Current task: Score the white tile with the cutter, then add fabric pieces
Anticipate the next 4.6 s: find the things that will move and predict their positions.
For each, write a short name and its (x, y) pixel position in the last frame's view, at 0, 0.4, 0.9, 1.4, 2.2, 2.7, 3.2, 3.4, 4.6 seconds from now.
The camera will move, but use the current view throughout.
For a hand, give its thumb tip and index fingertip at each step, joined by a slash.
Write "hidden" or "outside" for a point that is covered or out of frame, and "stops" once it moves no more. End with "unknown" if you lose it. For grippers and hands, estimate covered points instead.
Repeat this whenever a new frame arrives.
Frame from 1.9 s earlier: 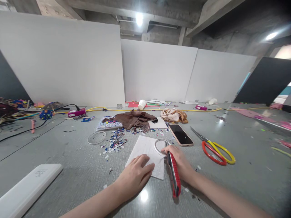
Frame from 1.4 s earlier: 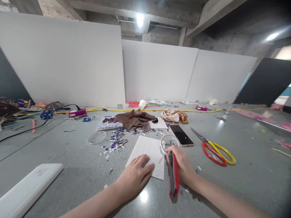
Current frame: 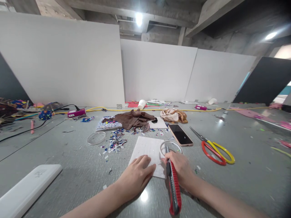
red utility cutter: (174, 185) (173, 184) (172, 186) (170, 186) (190, 165) (185, 171) (184, 172) (184, 169) (186, 154)
thin white tape ring: (171, 151) (171, 152) (172, 151) (173, 151) (168, 149) (169, 149) (169, 149) (169, 149) (188, 129)
right hand: (166, 160)/(166, 164) (166, 161)/(166, 165) (166, 160)/(166, 164) (166, 160)/(165, 164) (166, 154)/(165, 157) (165, 165)/(167, 165) (165, 165)/(165, 165) (165, 165)/(166, 164) (185, 140)/(180, 142)

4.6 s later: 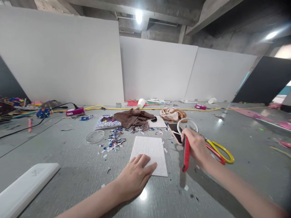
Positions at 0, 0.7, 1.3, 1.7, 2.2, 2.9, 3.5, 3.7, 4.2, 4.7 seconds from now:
red utility cutter: (186, 153) (174, 181) (171, 183) (175, 178) (174, 173) (169, 183) (169, 178) (169, 178) (168, 180) (165, 183)
thin white tape ring: (188, 128) (162, 147) (163, 151) (168, 149) (171, 147) (167, 153) (166, 151) stops
left hand: (152, 172)/(159, 166) (146, 161)/(149, 153) (146, 159)/(146, 163) (136, 174)/(147, 159) (150, 177)/(148, 166) (152, 176)/(147, 169) (151, 173)/(150, 168) (151, 174)/(151, 167) (151, 173)/(154, 170) (151, 173)/(153, 169)
right hand: (184, 139)/(180, 141) (164, 159)/(163, 163) (162, 160)/(161, 163) (166, 155)/(166, 159) (168, 151)/(167, 153) (157, 163)/(160, 164) (158, 160)/(159, 161) stops

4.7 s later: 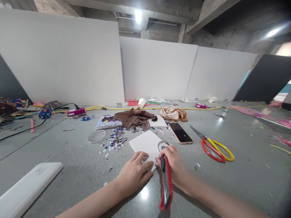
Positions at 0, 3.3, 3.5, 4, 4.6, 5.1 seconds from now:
red utility cutter: (166, 181) (173, 180) (180, 178) (174, 179) (181, 163) (184, 168)
thin white tape ring: (165, 149) (167, 149) (167, 149) (166, 150) (185, 129) (168, 138)
right hand: (159, 158)/(160, 160) (155, 167)/(160, 167) (157, 165)/(161, 163) (165, 158)/(163, 160) (178, 143)/(174, 146) (169, 147)/(172, 152)

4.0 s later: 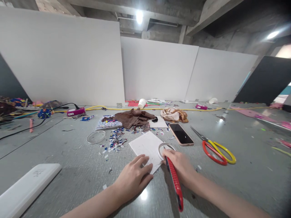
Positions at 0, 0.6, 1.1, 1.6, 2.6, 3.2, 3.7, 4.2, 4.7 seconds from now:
red utility cutter: (175, 181) (183, 165) (186, 170) (180, 186) (179, 173) (177, 176) (175, 178) (164, 188) (167, 190)
thin white tape ring: (167, 151) (187, 131) (169, 139) (158, 152) (168, 149) stops
left hand: (151, 174)/(153, 169) (150, 174)/(153, 170) (147, 172)/(154, 166) (147, 163)/(146, 168) (148, 173)/(149, 155) (150, 173)/(151, 157) (149, 172)/(156, 165) (152, 172)/(159, 166) (151, 172)/(158, 166)
right hand: (166, 160)/(164, 162) (180, 144)/(175, 148) (170, 149)/(173, 154) (162, 164)/(164, 172) (163, 154)/(164, 158) (164, 158)/(160, 161) (162, 159)/(160, 163) (159, 162)/(157, 164) (159, 160)/(160, 164)

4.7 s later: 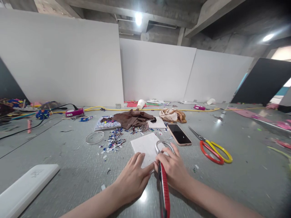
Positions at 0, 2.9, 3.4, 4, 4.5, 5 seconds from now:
red utility cutter: (164, 189) (176, 178) (177, 177) (178, 176) (175, 175) (173, 184)
right hand: (157, 160)/(158, 163) (160, 170)/(160, 167) unknown

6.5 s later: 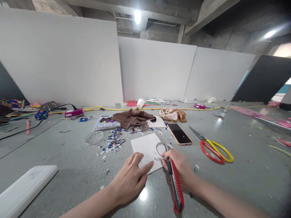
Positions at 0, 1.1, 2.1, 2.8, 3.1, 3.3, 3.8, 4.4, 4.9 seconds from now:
white square tile: (148, 153) (144, 159) (143, 156) stops
red utility cutter: (176, 183) (176, 190) (172, 183) (169, 185) (169, 186) (167, 187) (167, 189) stops
left hand: (144, 174)/(155, 163) (148, 175)/(156, 171) (144, 181)/(151, 159) (142, 180)/(152, 162) (142, 180)/(153, 163) (141, 180)/(152, 163) (144, 180)/(154, 165) (147, 183)/(157, 169) (148, 182)/(153, 166)
right hand: (165, 160)/(166, 164) (162, 165)/(163, 170) (164, 163)/(162, 164) (164, 164)/(159, 163) (163, 164)/(159, 163) (163, 166)/(159, 165) stops

